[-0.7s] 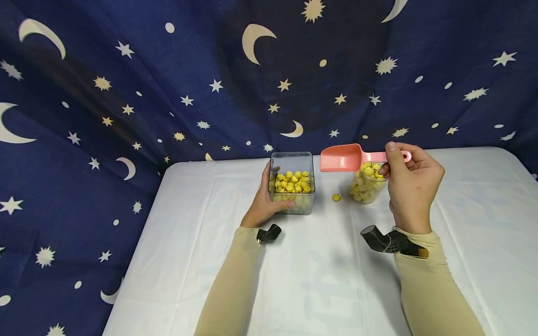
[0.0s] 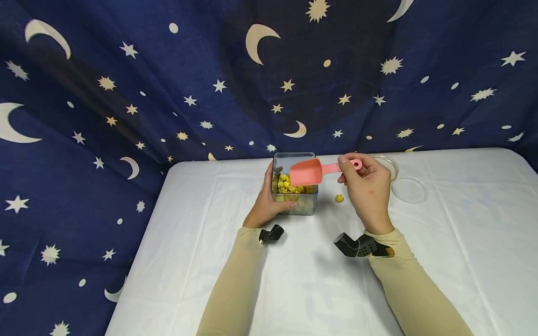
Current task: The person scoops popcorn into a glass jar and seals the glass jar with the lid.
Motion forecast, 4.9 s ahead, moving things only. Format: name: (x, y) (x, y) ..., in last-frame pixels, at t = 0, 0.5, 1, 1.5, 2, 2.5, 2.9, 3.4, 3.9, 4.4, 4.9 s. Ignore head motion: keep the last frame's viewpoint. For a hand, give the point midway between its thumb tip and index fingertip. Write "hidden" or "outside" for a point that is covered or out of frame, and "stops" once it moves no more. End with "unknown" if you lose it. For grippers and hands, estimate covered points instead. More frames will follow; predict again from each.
pink plastic scoop: (317, 171) (306, 172) (299, 178) (298, 179) (296, 178) (299, 179) (299, 178) (298, 180) (298, 185) stops
left hand: (294, 180) (294, 180) (293, 180) (293, 180) (293, 180) (293, 180) (293, 180) (292, 179) (285, 175) (287, 169) (327, 173)
right hand: (352, 157) (335, 161) (318, 170) (313, 172) (311, 172) (318, 170) (321, 167) (324, 168) (337, 172) (374, 169) (413, 162)

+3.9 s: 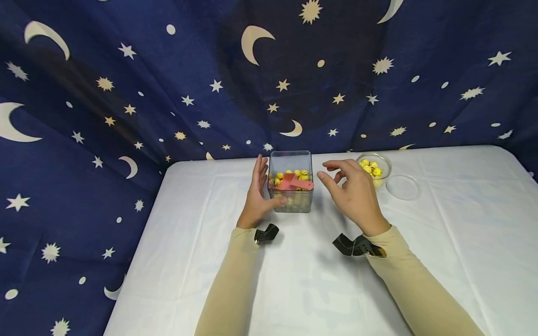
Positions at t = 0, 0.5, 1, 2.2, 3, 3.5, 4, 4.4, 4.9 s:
clear round jar lid: (403, 188) (403, 188) (403, 188) (403, 188) (402, 179) (409, 162) (407, 149) (389, 151) (373, 156)
left hand: (281, 173) (282, 166) (321, 170) (375, 169) (377, 171) stops
right hand: (332, 169) (367, 166) (404, 159) (409, 172) (413, 174) (423, 157) (432, 151) (407, 158) (387, 165)

